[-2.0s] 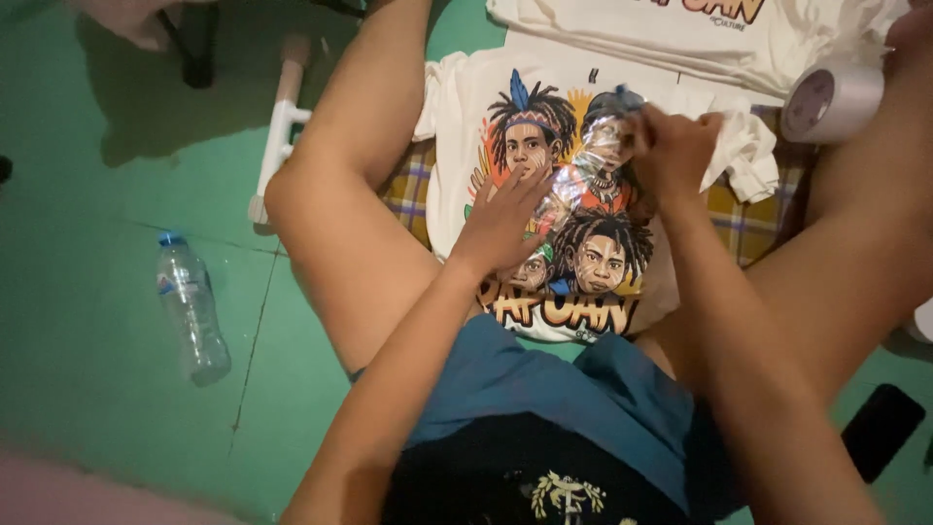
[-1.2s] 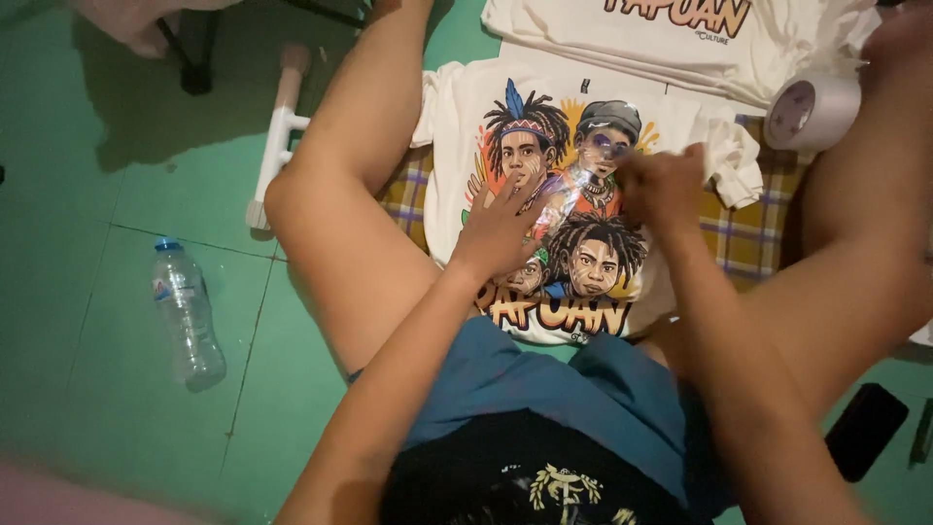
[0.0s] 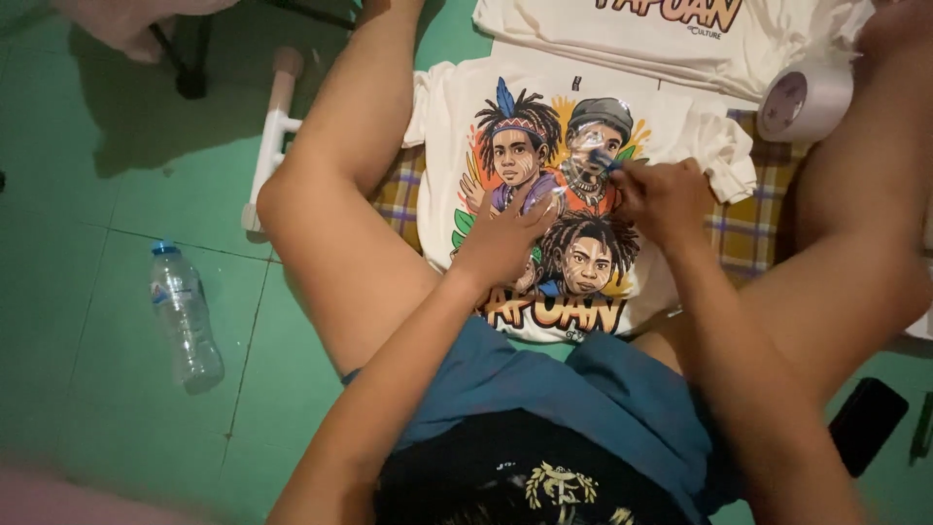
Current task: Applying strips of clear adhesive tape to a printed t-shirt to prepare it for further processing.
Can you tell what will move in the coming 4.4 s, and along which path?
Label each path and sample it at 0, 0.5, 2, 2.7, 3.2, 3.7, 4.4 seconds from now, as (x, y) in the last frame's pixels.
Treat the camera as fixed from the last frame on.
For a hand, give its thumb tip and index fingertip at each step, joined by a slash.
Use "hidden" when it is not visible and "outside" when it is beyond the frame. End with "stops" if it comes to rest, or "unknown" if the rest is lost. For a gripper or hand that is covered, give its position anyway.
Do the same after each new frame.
blue utility knife: (606, 163) (602, 163) (560, 211) (554, 224) (566, 214) (553, 225) (599, 186)
left hand: (525, 245)/(552, 212) (524, 243)/(553, 211) (530, 242)/(528, 172) (527, 248)/(516, 172) stops
right hand: (617, 179)/(617, 176) (614, 175)/(616, 173) (577, 213)/(573, 209) (572, 227)/(570, 225) (586, 221)/(582, 216) (562, 225)/(556, 224) (591, 196)/(589, 198)

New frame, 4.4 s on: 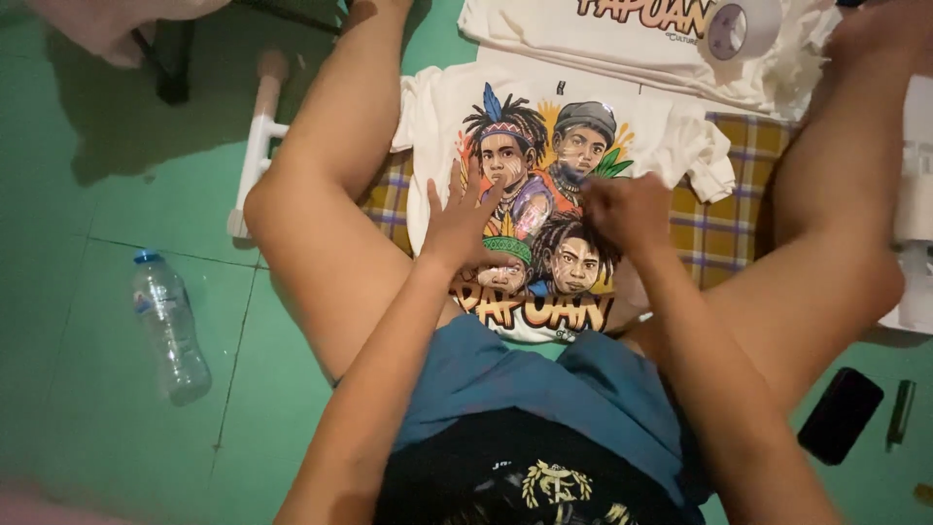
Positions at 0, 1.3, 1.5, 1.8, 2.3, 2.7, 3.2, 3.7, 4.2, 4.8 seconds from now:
blue utility knife: (586, 187) (528, 233) (515, 244) (565, 219) (532, 236) (522, 244) (523, 243) (625, 223) (723, 204) (726, 199)
left hand: (515, 264)/(504, 176) (512, 266)/(494, 170) (507, 271)/(495, 172) (500, 269)/(491, 174) (483, 257)/(493, 180) (482, 255)/(492, 181) (480, 256)/(491, 181) (490, 243)/(491, 183) (543, 180)/(548, 161) (555, 122)/(572, 97)
right hand: (579, 197)/(577, 199) (546, 229)/(544, 227) (539, 243)/(537, 245) (566, 226)/(571, 227) (539, 263)/(538, 261) (535, 259)/(531, 258) (535, 264)/(534, 265) (630, 223)/(631, 223) (741, 225)/(747, 224) (609, 107)/(614, 106)

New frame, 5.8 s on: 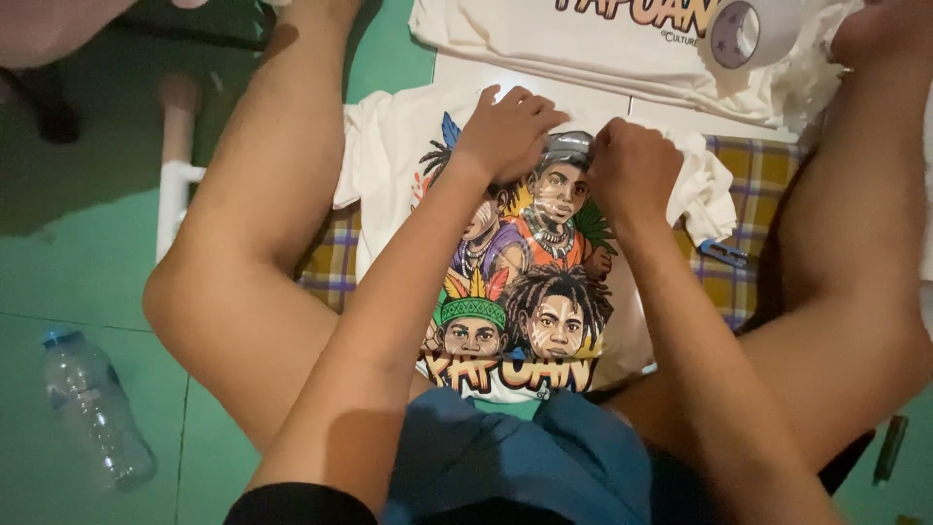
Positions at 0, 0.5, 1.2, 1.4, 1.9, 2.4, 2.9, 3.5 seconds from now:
left hand: (547, 132)/(567, 115) (553, 121)/(541, 129) (547, 118)/(539, 125) (547, 116)/(538, 124) (548, 116)/(538, 123) (547, 115)/(535, 127) (548, 115)/(536, 130) (556, 146)/(580, 122)
right hand: (610, 153)/(597, 155) (617, 145)/(605, 158) (577, 128)/(574, 128) (580, 132)/(574, 128) (579, 120)/(582, 129) (588, 135)/(580, 131) (578, 153)/(579, 153) (601, 142)/(591, 151)

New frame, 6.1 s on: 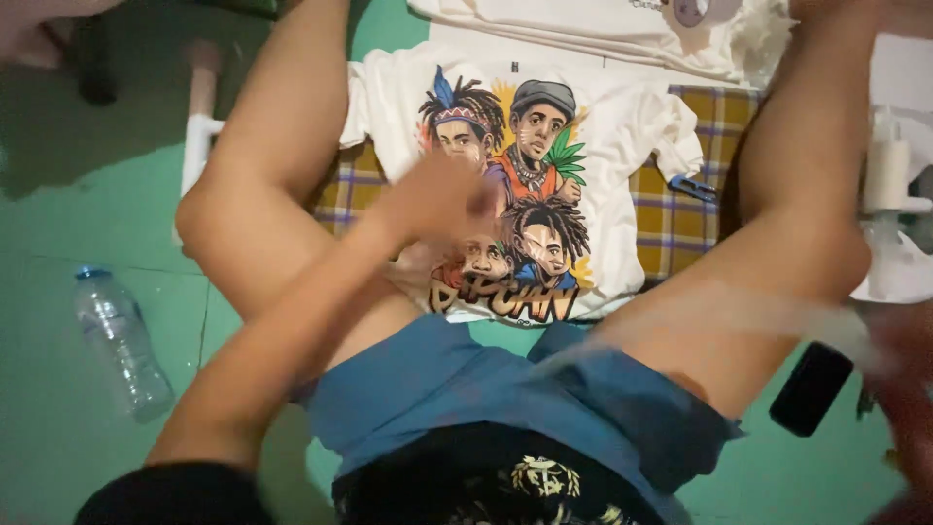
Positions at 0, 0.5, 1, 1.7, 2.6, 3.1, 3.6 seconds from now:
strip of clear tape: hidden (753, 133) (811, 147) (686, 163) (547, 168) (502, 167) (503, 156)
left hand: (501, 219)/(484, 212) (459, 308)/(464, 329) (541, 305)/(531, 287) (599, 232)/(617, 206) (454, 206)/(452, 167) (385, 146)/(431, 181) (420, 145)/(410, 163)

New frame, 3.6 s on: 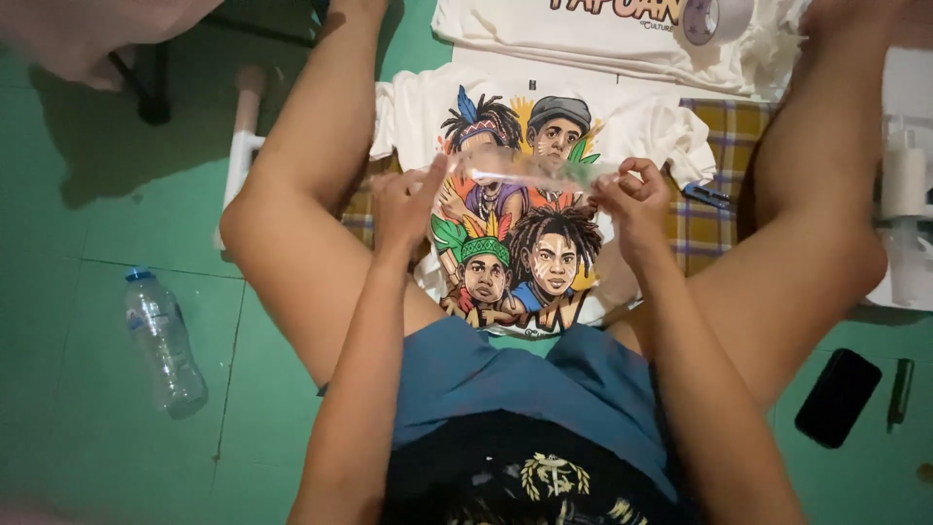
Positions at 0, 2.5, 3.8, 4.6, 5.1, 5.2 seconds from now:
strip of clear tape: (522, 174) (737, 334) (665, 426) (679, 365) (677, 347) (675, 347)
white t-shirt printed with four faces: (522, 206) (505, 229) (517, 233) stops
left hand: (445, 163)/(434, 180) (650, 199)/(647, 184) (372, 285)/(376, 283) (462, 276)/(446, 263) (506, 279)/(482, 231) (505, 279)/(496, 240)
right hand: (600, 180)/(623, 170) (911, 320)/(906, 274) (678, 409)/(688, 370) (722, 342)/(704, 312) (705, 331)/(685, 294) (702, 331)/(683, 296)

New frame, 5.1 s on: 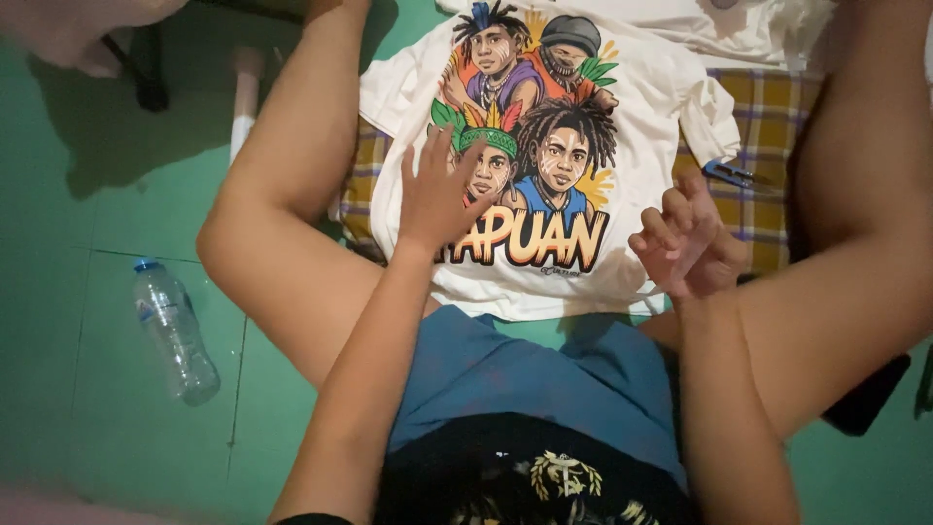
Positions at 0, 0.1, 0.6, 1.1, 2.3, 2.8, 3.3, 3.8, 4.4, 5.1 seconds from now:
strip of clear tape: (688, 255) (686, 253) (676, 253) (676, 253) (673, 253) (673, 257) (668, 276) (592, 194) (528, 132) (520, 130)
left hand: (499, 195)/(478, 137) (498, 195)/(491, 151) (495, 201)/(485, 158) (493, 200)/(483, 157) (502, 215)/(461, 165) (588, 283)/(619, 223) (597, 294)/(618, 282) (516, 281)/(512, 234) (450, 159)/(442, 157) (453, 149)/(439, 161)
right hand: (721, 227)/(699, 192) (719, 225)/(697, 193) (705, 221)/(690, 192) (697, 222)/(683, 192) (697, 222)/(682, 195) (693, 229)/(682, 198) (713, 250)/(774, 217) (649, 124)/(720, 115) (606, 93)/(638, 85) (587, 89)/(618, 80)

